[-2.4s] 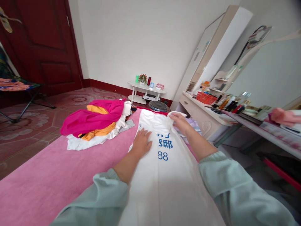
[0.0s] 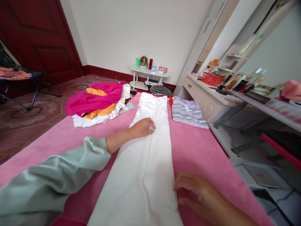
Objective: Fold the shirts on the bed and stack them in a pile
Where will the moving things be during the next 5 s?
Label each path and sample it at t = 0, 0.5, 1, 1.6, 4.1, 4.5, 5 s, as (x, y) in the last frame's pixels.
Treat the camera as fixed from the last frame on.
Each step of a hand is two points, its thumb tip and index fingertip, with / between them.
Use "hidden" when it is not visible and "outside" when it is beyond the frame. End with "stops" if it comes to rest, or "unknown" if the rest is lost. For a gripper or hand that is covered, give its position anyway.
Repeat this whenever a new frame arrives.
white T-shirt with blue print: (147, 151) (148, 151) (147, 151) (150, 132) (149, 130) stops
left hand: (153, 130)/(156, 129) (138, 189)/(150, 204) (131, 219)/(140, 215) (154, 122)/(153, 122) (145, 100)/(140, 96) (143, 99)/(142, 97) (153, 106)/(158, 100)
right hand: (182, 198)/(175, 198) outside unknown

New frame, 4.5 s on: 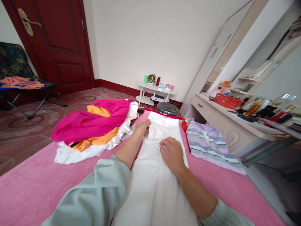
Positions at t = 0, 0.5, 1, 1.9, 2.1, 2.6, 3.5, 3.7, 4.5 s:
white T-shirt with blue print: (158, 169) (161, 170) (160, 169) (160, 167) (160, 167) (159, 170) (157, 185) stops
left hand: (152, 122)/(151, 120) (167, 135)/(172, 127) (161, 141)/(156, 140) (158, 141)/(153, 140) (157, 141)/(153, 138) (152, 145)/(155, 137) (151, 144)/(152, 138) (152, 143)/(154, 138) (149, 138)/(147, 138)
right hand: (163, 146)/(160, 144) (178, 137)/(175, 133) (176, 140)/(175, 136) unknown

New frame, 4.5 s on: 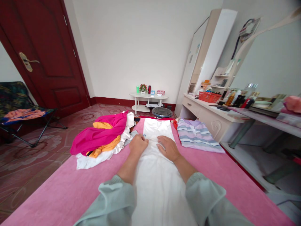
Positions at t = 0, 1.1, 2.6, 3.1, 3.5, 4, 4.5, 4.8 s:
white T-shirt with blue print: (158, 173) (158, 171) (160, 206) (163, 214) (161, 151) (160, 152) (157, 151) (158, 149)
left hand: (146, 139)/(145, 140) (148, 142)/(148, 138) outside outside (145, 128)/(144, 125) (147, 141)/(148, 137) (144, 140)/(144, 134) (142, 145)/(144, 141)
right hand: (158, 145)/(157, 142) (163, 140)/(162, 141) outside unknown

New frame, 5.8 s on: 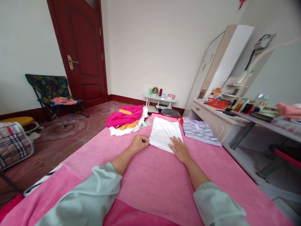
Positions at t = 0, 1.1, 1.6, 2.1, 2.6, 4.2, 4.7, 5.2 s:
left hand: (148, 143)/(150, 143) (155, 142)/(157, 140) (151, 143)/(156, 143) (148, 143)/(152, 137) (147, 147)/(149, 145) (155, 141)/(148, 141) (155, 143)/(154, 141) (154, 143)/(154, 141)

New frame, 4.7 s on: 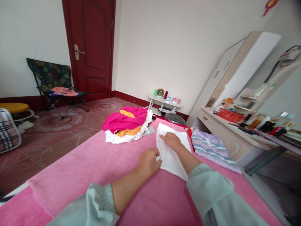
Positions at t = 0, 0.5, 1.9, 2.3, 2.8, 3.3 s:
white T-shirt with blue print: (173, 149) (173, 148) (174, 166) stops
left hand: (159, 161)/(159, 158) (159, 161)/(158, 158) (167, 169)/(169, 158) (167, 170)/(169, 159) (192, 225)/(192, 210) (187, 220)/(185, 214)
right hand: (165, 137)/(167, 140) (165, 135)/(164, 135) (190, 144)/(188, 143) (193, 160)/(193, 165) (193, 170)/(191, 171) (197, 170)/(196, 171)

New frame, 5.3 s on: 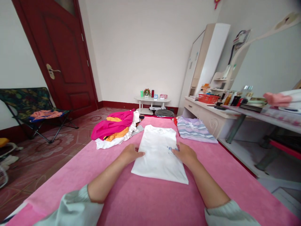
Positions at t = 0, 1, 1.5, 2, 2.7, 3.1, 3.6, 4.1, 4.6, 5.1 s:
white T-shirt with blue print: (160, 152) (167, 151) (193, 112) (194, 126) (191, 127) (193, 127) (192, 127) (192, 129) stops
left hand: (144, 153)/(141, 151) (165, 148)/(169, 150) (154, 146)/(156, 141) (154, 146)/(155, 141) (154, 147)/(156, 142) (154, 147)/(156, 143) (154, 147)/(157, 144) (154, 147)/(157, 144) (152, 149)/(156, 147) (136, 141)/(139, 139)
right hand: (173, 149)/(176, 146) (170, 144)/(166, 141) (194, 102)/(192, 100) (199, 124)/(200, 126) (181, 120)/(184, 118) (178, 129)/(179, 126) (200, 120)/(201, 115) (192, 130)/(196, 128) (173, 144)/(178, 139) (167, 147)/(167, 143)

